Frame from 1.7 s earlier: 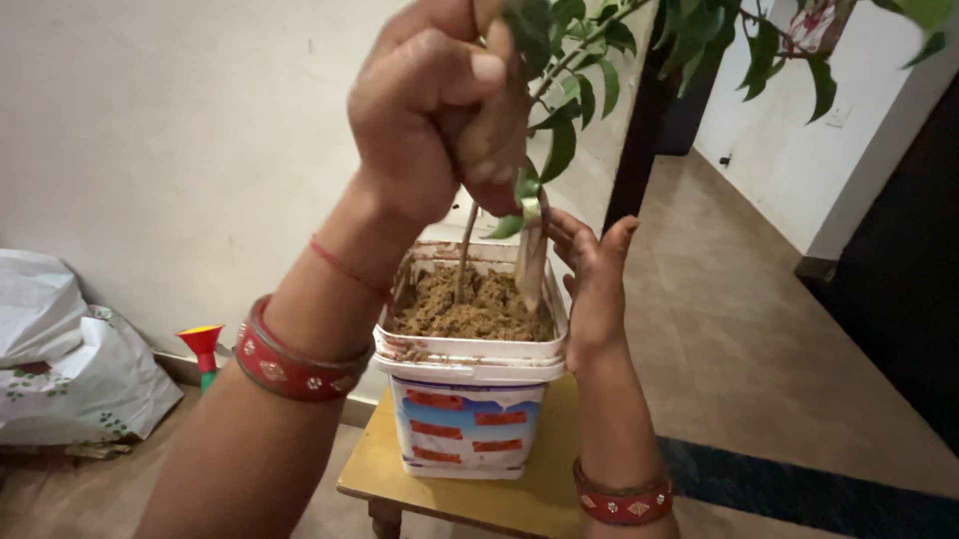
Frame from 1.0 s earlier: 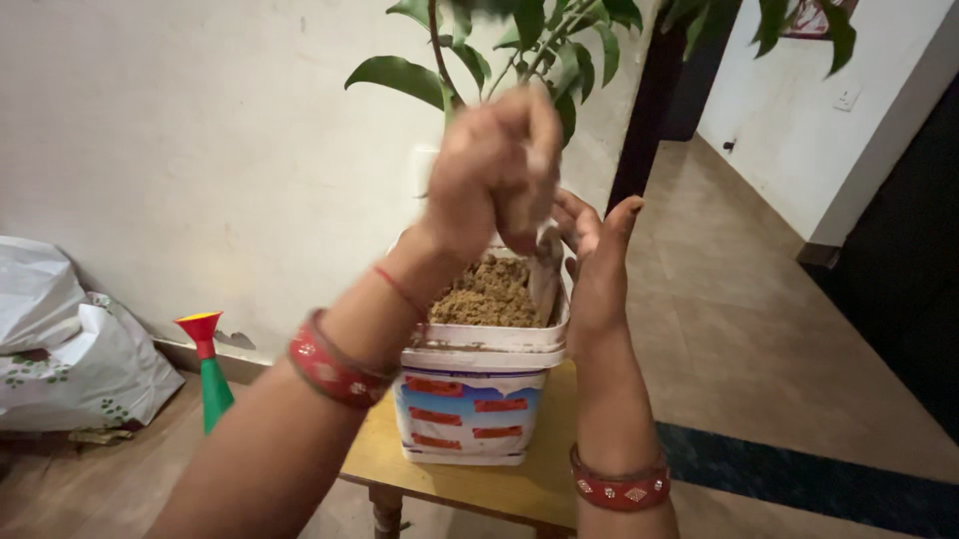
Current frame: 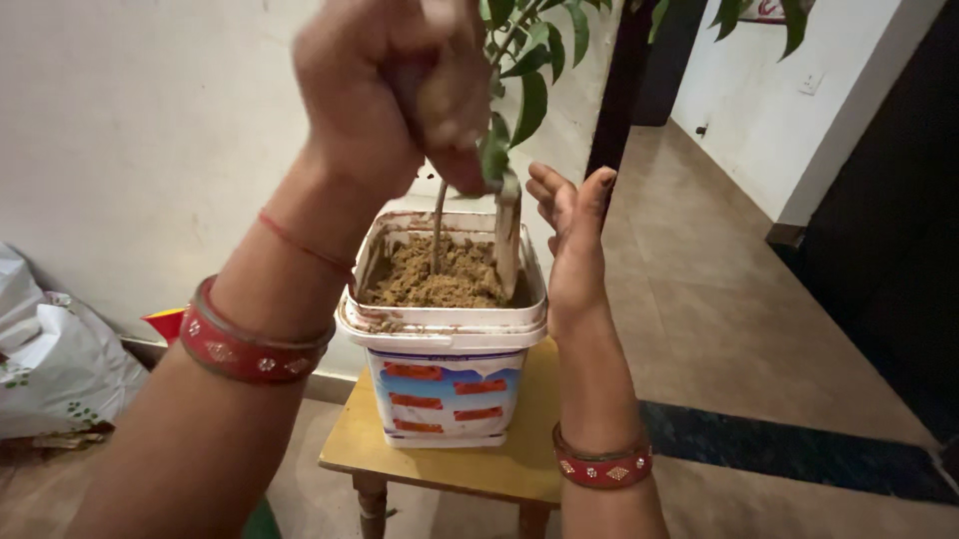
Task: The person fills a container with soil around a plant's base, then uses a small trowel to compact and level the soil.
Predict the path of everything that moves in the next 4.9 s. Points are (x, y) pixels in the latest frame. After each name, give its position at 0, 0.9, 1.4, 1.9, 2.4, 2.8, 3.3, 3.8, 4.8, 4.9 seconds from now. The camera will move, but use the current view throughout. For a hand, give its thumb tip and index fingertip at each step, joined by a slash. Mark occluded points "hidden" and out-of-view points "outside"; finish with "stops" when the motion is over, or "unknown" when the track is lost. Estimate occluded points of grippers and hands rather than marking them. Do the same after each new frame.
wooden-handled metal trowel: (502, 186) (445, 213) (499, 195) (439, 139) (425, 163) (441, 156) (425, 193) (414, 191) (411, 192) (411, 174)
left hand: (425, 9)/(445, 83) (407, 155)/(391, 106) (306, 188)/(321, 141) (282, 189)/(281, 157) (248, 173)/(254, 148) (254, 171)/(260, 150) (287, 177)/(289, 159) (289, 178)/(291, 159) (302, 187)/(310, 170) (301, 187)/(312, 174)
right hand: (615, 175)/(535, 163) (465, 209)/(486, 155) (492, 188)/(503, 127) outside/(465, 19) (451, 20)/(482, 82) (465, 35)/(490, 97) (448, 73)/(477, 116) (428, 97)/(454, 139) (407, 126)/(436, 153) (412, 102)/(433, 137)

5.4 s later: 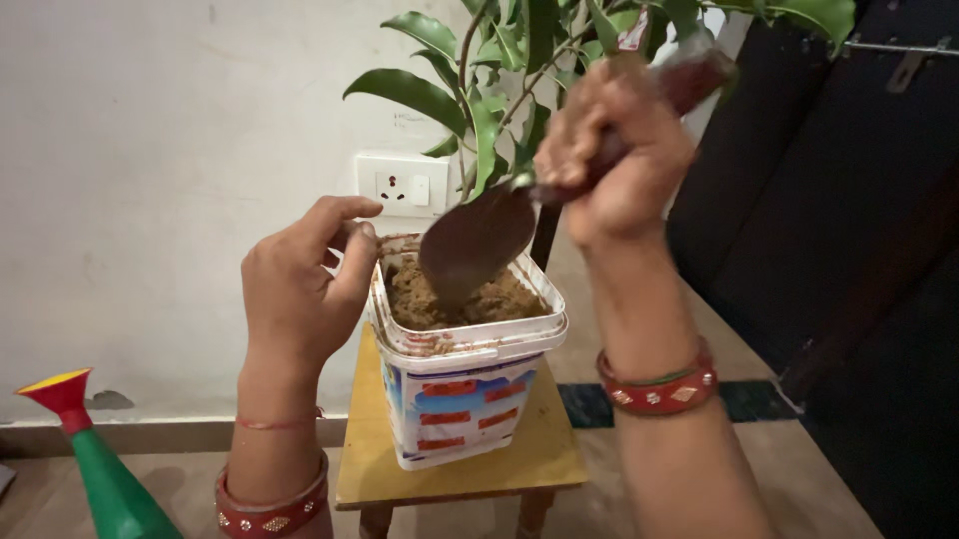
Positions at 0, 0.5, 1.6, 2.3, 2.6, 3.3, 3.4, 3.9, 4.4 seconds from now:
wooden-handled metal trowel: (542, 190) (564, 184) (503, 223) (498, 207) (498, 223) (534, 205) (544, 199) (526, 215) (511, 227)
left hand: (364, 226)/(372, 211) (357, 223)/(369, 208) (363, 232)/(369, 212) (353, 213)/(359, 198) (354, 211)/(361, 198) (413, 245)/(405, 249) (419, 251)/(409, 252) (427, 255)/(420, 259) (409, 246)/(412, 241)
right hand: (586, 96)/(583, 132) (612, 91)/(610, 133) (500, 114)/(504, 144) (475, 70)/(488, 107) (465, 103)/(485, 128) (516, 76)/(536, 131) (547, 63)/(555, 126) (548, 49)/(538, 103) (497, 100)/(500, 141)

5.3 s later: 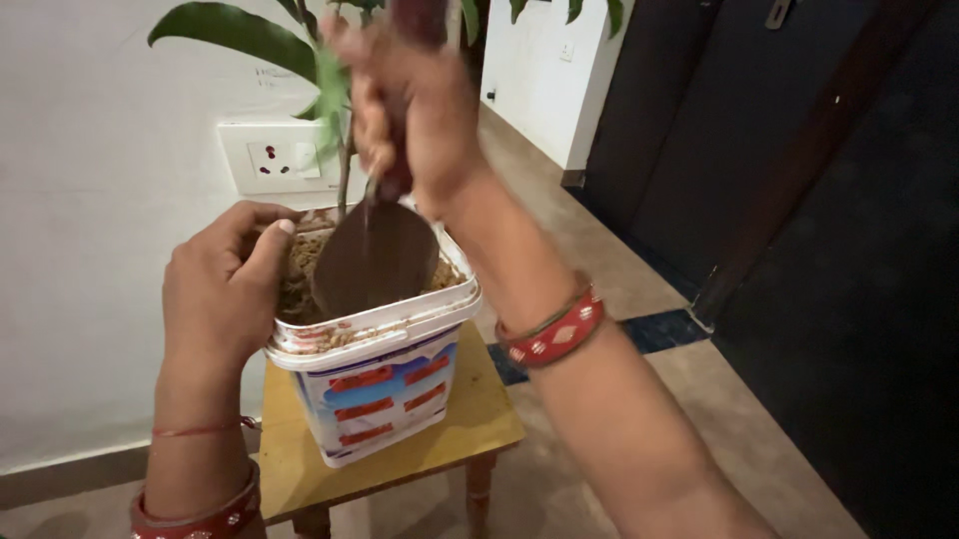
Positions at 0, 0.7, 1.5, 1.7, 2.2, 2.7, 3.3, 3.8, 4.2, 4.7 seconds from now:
wooden-handled metal trowel: (390, 183) (379, 206) (376, 208) (376, 204) (386, 194) (380, 169) (384, 112) (398, 98) (368, 142) (391, 130)
left hand: (287, 227)/(290, 219) (293, 228)/(293, 235) (294, 229)/(294, 241) (293, 232)/(295, 239) (297, 229)/(298, 239) (292, 225)/(293, 231) (279, 222)/(285, 219) (247, 208)/(225, 173) (238, 191)/(208, 166) (234, 190)/(211, 166)
right hand: outside/(395, 84) (302, 57)/(376, 138) (360, 30)/(380, 130) (330, 71)/(375, 145) (344, 54)/(382, 114) (336, 37)/(375, 83) outside/(401, 28) outside/(434, 13) (334, 15)/(363, 58) (391, 27)/(412, 74)

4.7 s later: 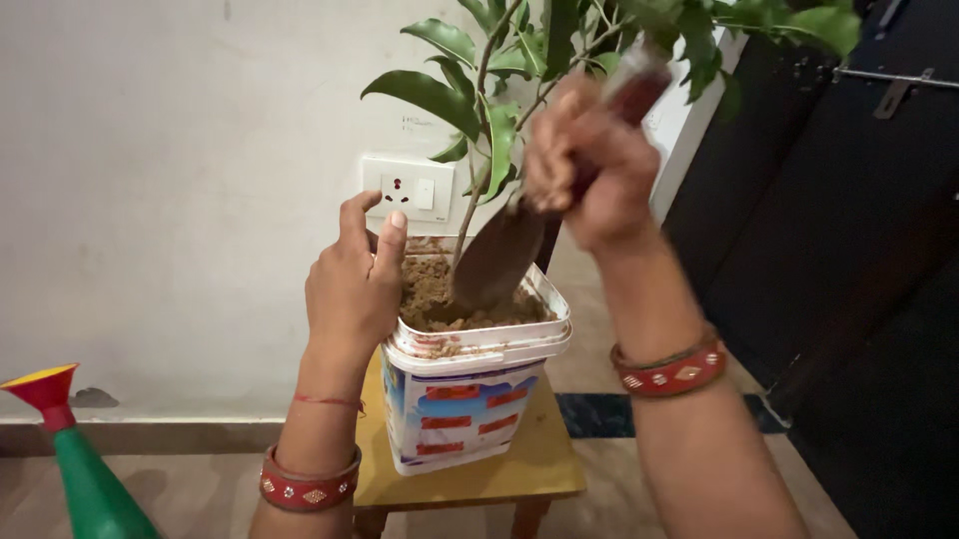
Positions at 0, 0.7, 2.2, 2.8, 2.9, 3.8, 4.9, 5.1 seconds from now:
wooden-handled metal trowel: (545, 195) (562, 183) (573, 193) (561, 213) (534, 237) (500, 245) (492, 232) (513, 199)
left hand: (395, 219)/(374, 196) (393, 219)/(381, 203) (406, 221)/(382, 200) (405, 220)/(382, 201) (409, 220)/(386, 200) (525, 228)/(502, 203) (544, 189)/(515, 202) (598, 140)/(512, 130)
right hand: (567, 120)/(570, 154) (629, 113)/(608, 159) (672, 82)/(634, 147) (624, 88)/(604, 143) (546, 137)/(547, 168) (490, 269)/(527, 175) (495, 336)/(501, 232) (575, 242)/(515, 222)

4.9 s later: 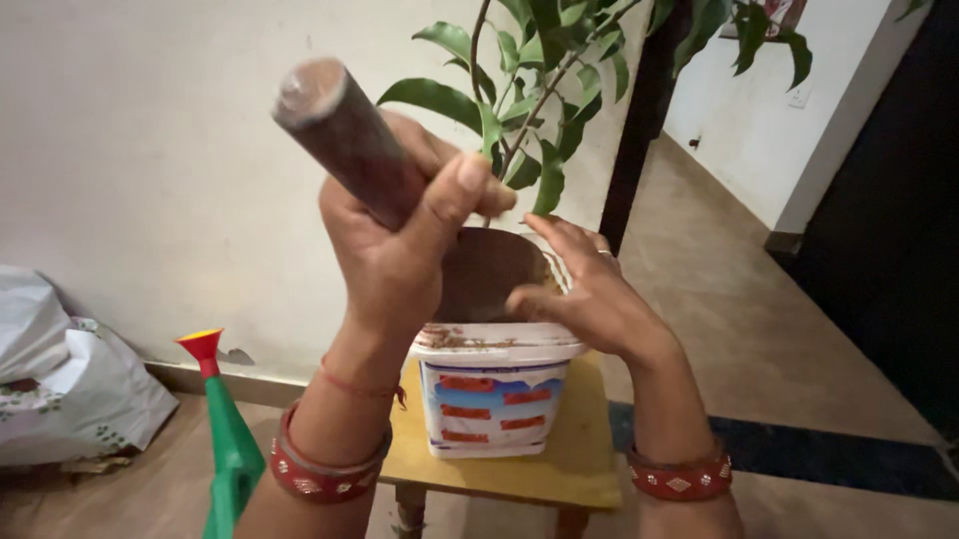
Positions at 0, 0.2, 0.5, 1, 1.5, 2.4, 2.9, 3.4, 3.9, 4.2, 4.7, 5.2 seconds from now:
wooden-handled metal trowel: (427, 217) (430, 184) (484, 157) (468, 128) (486, 155) (476, 162) (488, 182) (487, 167) (491, 147) (558, 246) (544, 218) (542, 229)
left hand: (479, 174)/(457, 187) (510, 122)/(437, 117) (555, 87)/(479, 94) (524, 41)/(472, 64) (446, 67)/(472, 133) (426, 77)/(460, 127) (452, 102)/(466, 153) (468, 78)/(477, 140) (410, 13)/(426, 133) (595, 193)/(568, 250) (565, 68)/(542, 168) (572, 33)/(568, 138)
right hand: (506, 324)/(529, 221) (582, 232)/(545, 210) (598, 215)/(546, 219) (592, 220)/(538, 225) (614, 219)/(539, 214) (600, 221)/(547, 207) (603, 217)/(551, 204) (599, 216)/(544, 212) (608, 220)/(547, 208) (606, 224)/(538, 209) (624, 218)/(547, 213) (645, 216)/(542, 208)

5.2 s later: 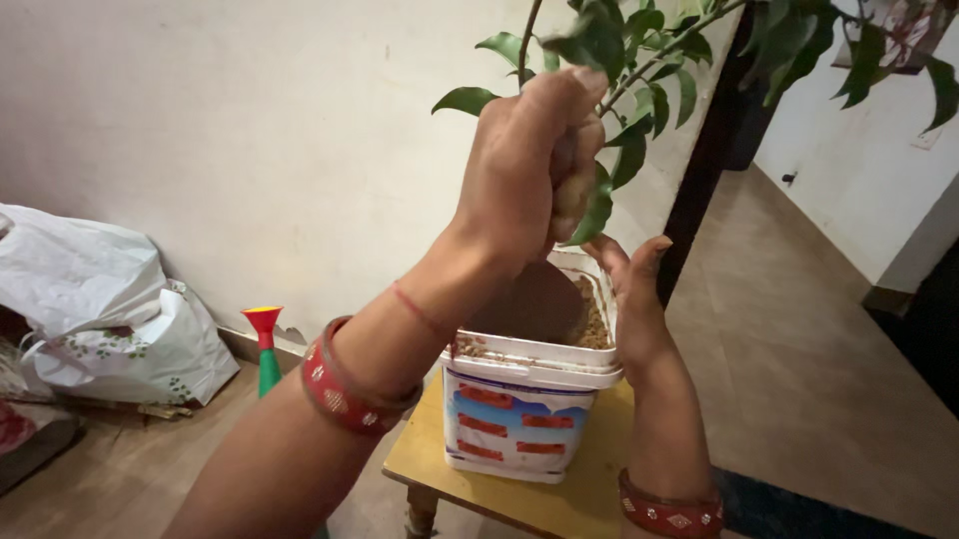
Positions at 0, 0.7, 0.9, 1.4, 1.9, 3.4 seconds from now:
wooden-handled metal trowel: (536, 247) (512, 203) (551, 251) (548, 235) (509, 202) (506, 248)
left hand: (572, 53)/(570, 157) outside/(487, 101) (548, 57)/(571, 161) (536, 66)/(557, 148) (457, 12)/(507, 102) (517, 100)/(527, 184)
right hand: (670, 244)/(572, 229) (703, 244)/(594, 226) (712, 235)/(593, 221) (708, 234)/(590, 220) (684, 239)/(593, 226) (643, 234)/(571, 234)

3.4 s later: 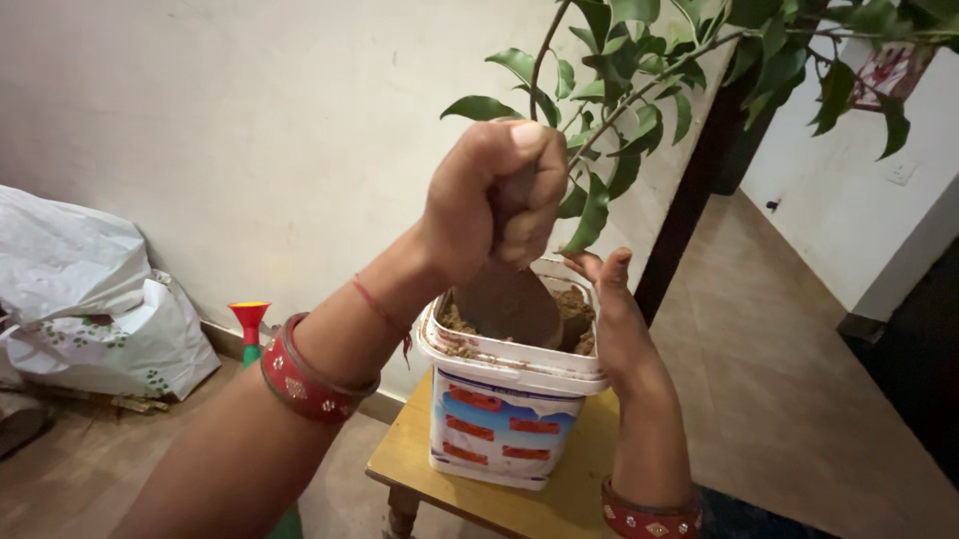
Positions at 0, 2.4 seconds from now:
left hand: (526, 120)/(530, 199) (483, 193)/(489, 239)
right hand: (633, 254)/(564, 251) (583, 278)/(563, 262)

